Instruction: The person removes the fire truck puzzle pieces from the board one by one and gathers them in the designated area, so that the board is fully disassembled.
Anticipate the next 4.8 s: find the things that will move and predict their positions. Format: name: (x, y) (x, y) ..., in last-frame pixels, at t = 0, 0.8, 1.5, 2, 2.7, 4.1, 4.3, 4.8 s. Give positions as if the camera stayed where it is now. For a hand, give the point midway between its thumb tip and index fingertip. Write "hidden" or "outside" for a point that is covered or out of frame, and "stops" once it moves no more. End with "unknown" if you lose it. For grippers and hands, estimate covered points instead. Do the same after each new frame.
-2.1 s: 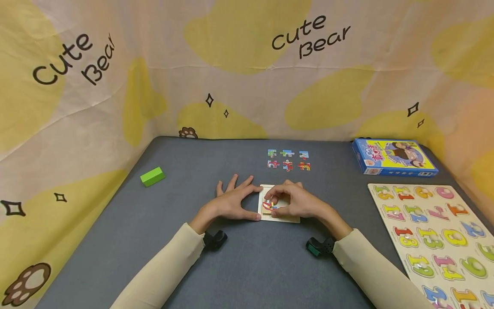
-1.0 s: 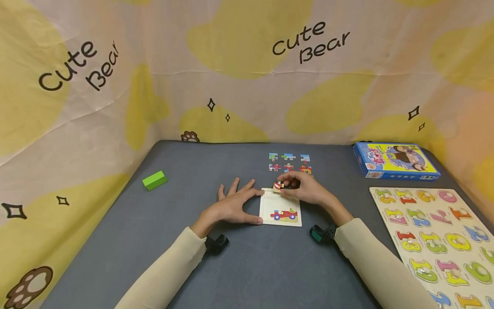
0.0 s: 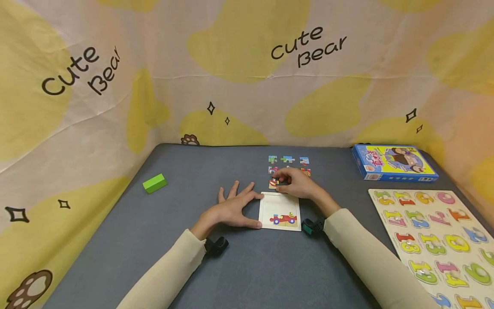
right hand: (272, 185) (273, 184) (276, 193) (277, 211) (279, 216) (278, 220) stops

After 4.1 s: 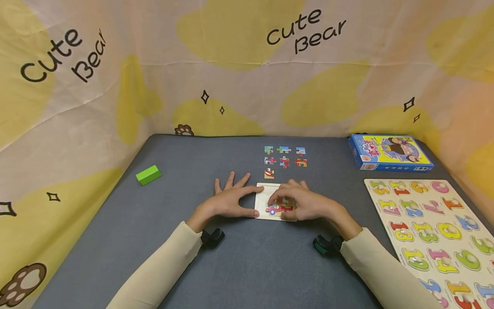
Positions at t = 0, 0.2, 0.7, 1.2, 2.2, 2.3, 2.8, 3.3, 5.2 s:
red puzzle piece with wheel and side tabs: (274, 209) (274, 209) (274, 210) (274, 209) (279, 194) (281, 191) (284, 181) (284, 176) (284, 175)
right hand: (274, 212) (273, 213) (272, 213) (272, 210) (276, 195) (278, 193) (282, 182) (283, 176) (282, 210)

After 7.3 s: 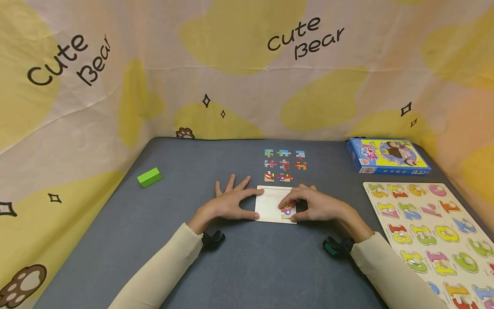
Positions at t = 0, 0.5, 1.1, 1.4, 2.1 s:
red and yellow corner puzzle piece with wheel: (287, 211) (289, 206) (296, 189) (300, 183) hidden
right hand: (283, 215) (284, 208) (292, 191) (296, 185) unknown

